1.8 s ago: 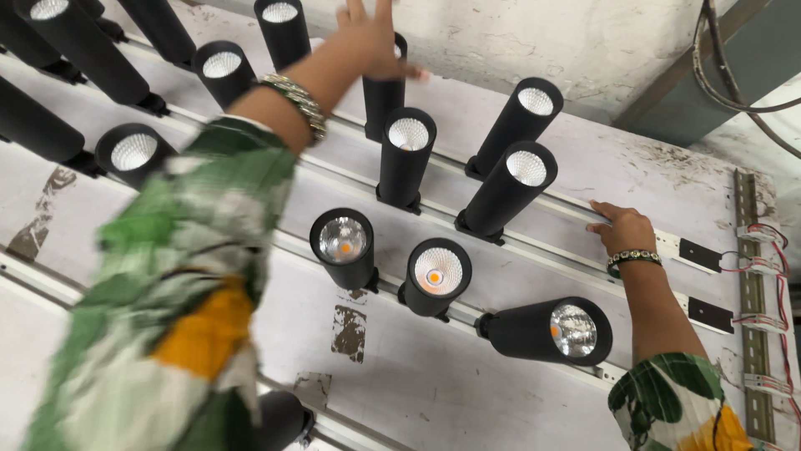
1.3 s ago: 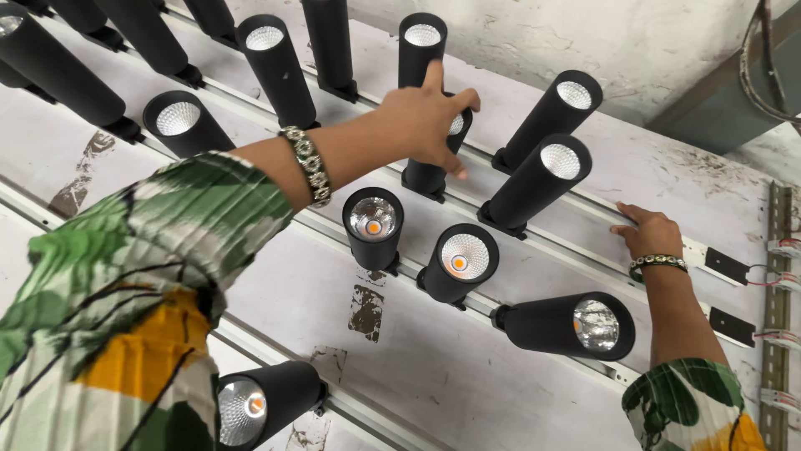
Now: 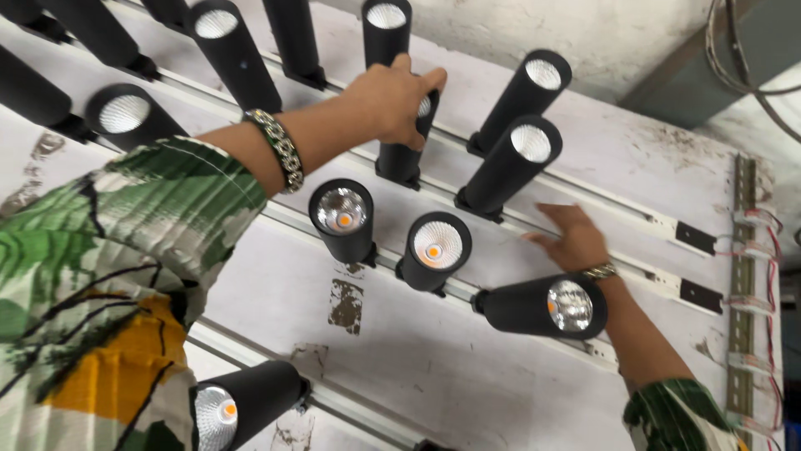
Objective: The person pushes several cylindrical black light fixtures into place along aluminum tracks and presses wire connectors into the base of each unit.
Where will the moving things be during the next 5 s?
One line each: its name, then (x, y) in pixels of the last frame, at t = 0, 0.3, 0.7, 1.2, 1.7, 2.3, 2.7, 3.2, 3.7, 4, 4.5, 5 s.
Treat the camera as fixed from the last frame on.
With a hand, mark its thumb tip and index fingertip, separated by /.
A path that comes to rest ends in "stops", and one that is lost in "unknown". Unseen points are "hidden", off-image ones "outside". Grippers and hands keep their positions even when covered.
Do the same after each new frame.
black cylindrical track light: (407, 138) (406, 139) (405, 137) (404, 136) (405, 137) (407, 137) (407, 146) (410, 145) (421, 169) stops
left hand: (415, 151)/(433, 86) (410, 149)/(426, 88) (410, 146)/(425, 87) (410, 145)/(423, 87) (411, 147)/(425, 89) (417, 150)/(429, 82) (419, 151)/(436, 96) (421, 167)/(440, 92) (424, 164)/(442, 89) (498, 227)/(486, 173) outside outside
right hand: (531, 239)/(540, 206) (518, 241)/(528, 214) (518, 243)/(528, 217) (518, 243)/(527, 219) (518, 242)/(528, 217) (515, 239)/(528, 212) (511, 234)/(520, 212) (527, 227)/(536, 213) (549, 255)/(552, 243) (617, 287)/(617, 272) outside outside

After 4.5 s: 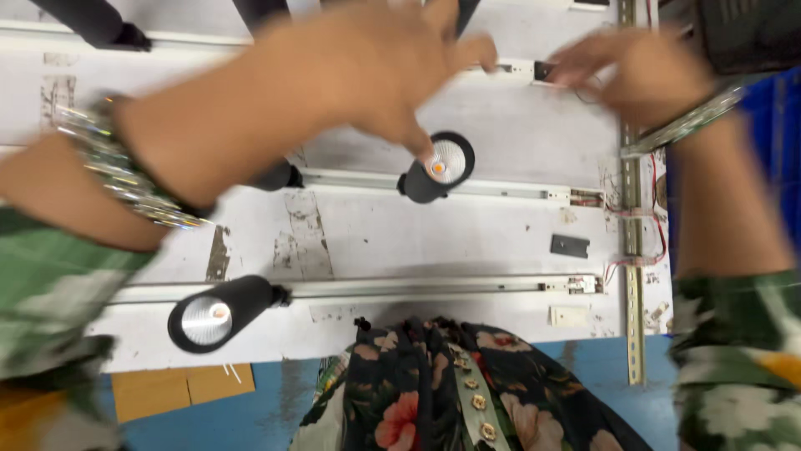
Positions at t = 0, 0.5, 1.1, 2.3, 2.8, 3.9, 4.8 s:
black cylindrical track light: (437, 167) (460, 146) (455, 151) outside outside outside outside
left hand: (416, 158)/(478, 65) (463, 179)/(491, 113) (458, 181)/(490, 122) outside outside outside outside
right hand: (573, 92)/(562, 80) (455, 189)/(462, 164) (467, 156)/(469, 156) (523, 114)/(528, 103) outside outside outside

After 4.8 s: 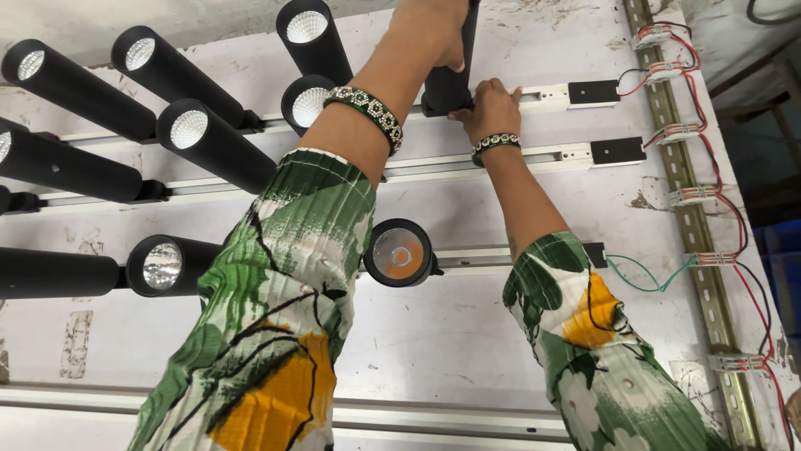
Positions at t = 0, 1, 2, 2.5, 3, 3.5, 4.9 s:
black cylindrical track light: (451, 60) (451, 80) stops
black cylindrical track light: (171, 266) (171, 266) (202, 294) (178, 305) (90, 322) (39, 339) outside
left hand: (458, 67)/(452, 20) (151, 289)/(132, 209) (247, 289)/(235, 219) (245, 290)/(233, 216) (192, 288)/(178, 218) (175, 287)/(157, 222) (197, 283)/(176, 205)
right hand: (451, 118)/(477, 107) (467, 325)/(464, 327) (318, 276)/(313, 264) (322, 263)/(323, 259) (300, 261)/(310, 256) (260, 293)/(270, 266) (257, 268)/(264, 249)

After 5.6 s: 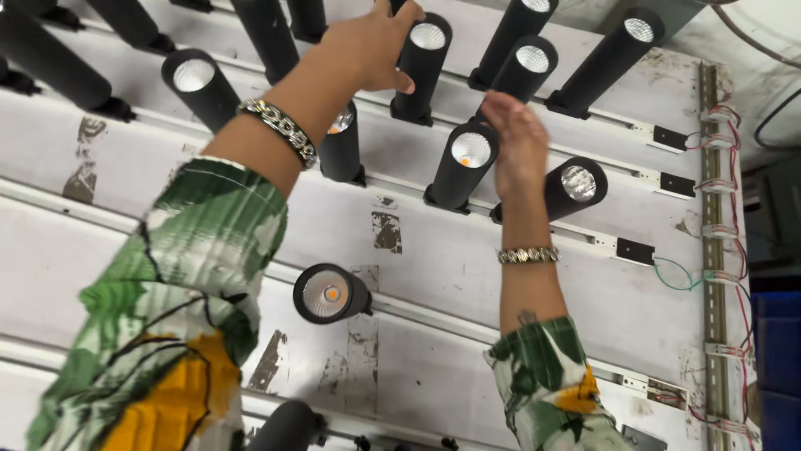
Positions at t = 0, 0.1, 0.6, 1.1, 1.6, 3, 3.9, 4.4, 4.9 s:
black cylindrical track light: (421, 69) (421, 69) (410, 45) (411, 53) (409, 57) (371, 46) (375, 50) (362, 45) (362, 45)
left hand: (406, 87)/(414, 10) (411, 83)/outside (421, 72)/outside (418, 72)/outside (418, 76)/outside (377, 61)/outside (383, 71)/outside (449, 165)/(476, 98) (509, 133)/(545, 38)
right hand: (516, 99)/(496, 95) (491, 95)/(472, 94) (425, 118)/(435, 94) (420, 121)/(424, 103) (424, 108)/(422, 108) (399, 120)/(395, 95) (445, 109)/(434, 97) (481, 196)/(473, 186) (583, 199)/(585, 183)

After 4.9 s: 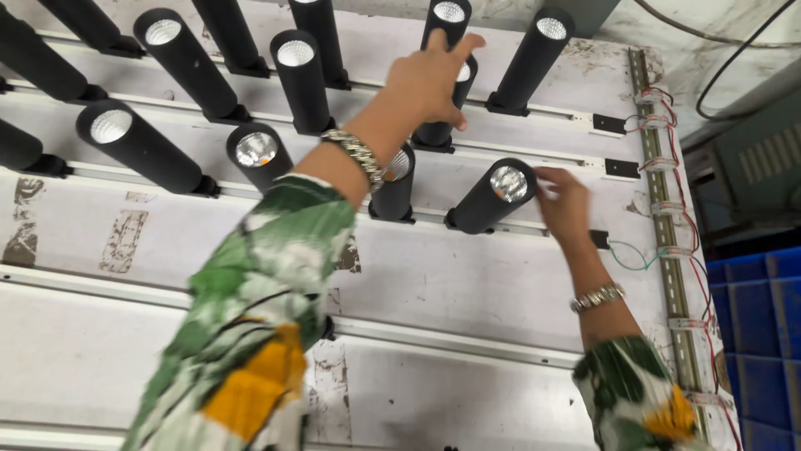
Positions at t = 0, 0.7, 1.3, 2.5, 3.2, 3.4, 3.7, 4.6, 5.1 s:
black cylindrical track light: (447, 104) (454, 99) (449, 105) (424, 93) (432, 91) stops
black cylindrical track light: (444, 25) (444, 25) (444, 25) (444, 25) (460, 41) (460, 41) (454, 35) hidden hidden
left hand: (455, 131)/(472, 43) (445, 106)/(477, 51) (440, 113)/(473, 57) (419, 109)/(449, 50) (457, 35)/outside (457, 34)/outside (445, 36)/outside (470, 12)/outside (468, 43)/(454, 11)
right hand: (536, 185)/(535, 170) (452, 152)/(455, 132) (458, 134)/(466, 134) (428, 151)/(440, 143) (458, 99)/(458, 87) (464, 91)/(457, 90) (458, 92)/(457, 89) (451, 100)/(462, 96) (485, 106)/(476, 116)

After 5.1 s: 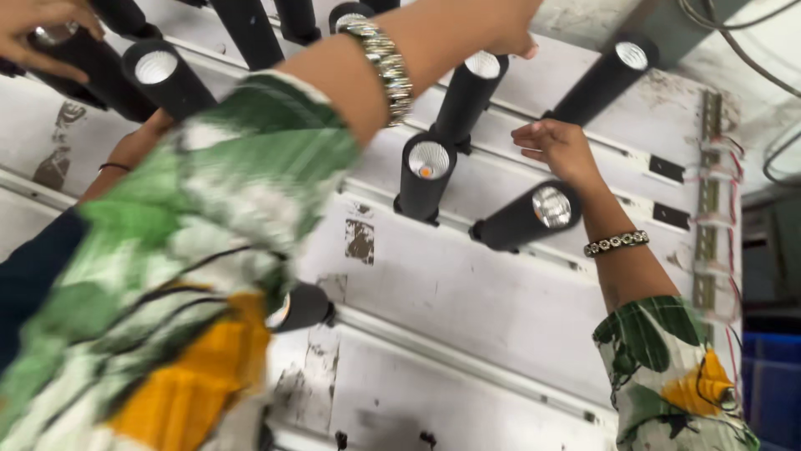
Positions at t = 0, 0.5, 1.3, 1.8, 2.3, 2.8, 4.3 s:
black cylindrical track light: (298, 307) (298, 307) (298, 307) (298, 307) (298, 307) (338, 306) (332, 313)
left hand: (533, 57)/(525, 17) (439, 210)/(471, 148) (540, 220)/(587, 169) (434, 263)/(474, 193) outside/(246, 400) (363, 338)/(355, 259) (335, 334)/(344, 281)
right hand: (536, 128)/(523, 137) (578, 252)/(573, 248) (514, 262)/(525, 268) (434, 301)/(438, 303) (311, 446)/(315, 413) (357, 332)/(370, 300) (375, 312)/(376, 304)

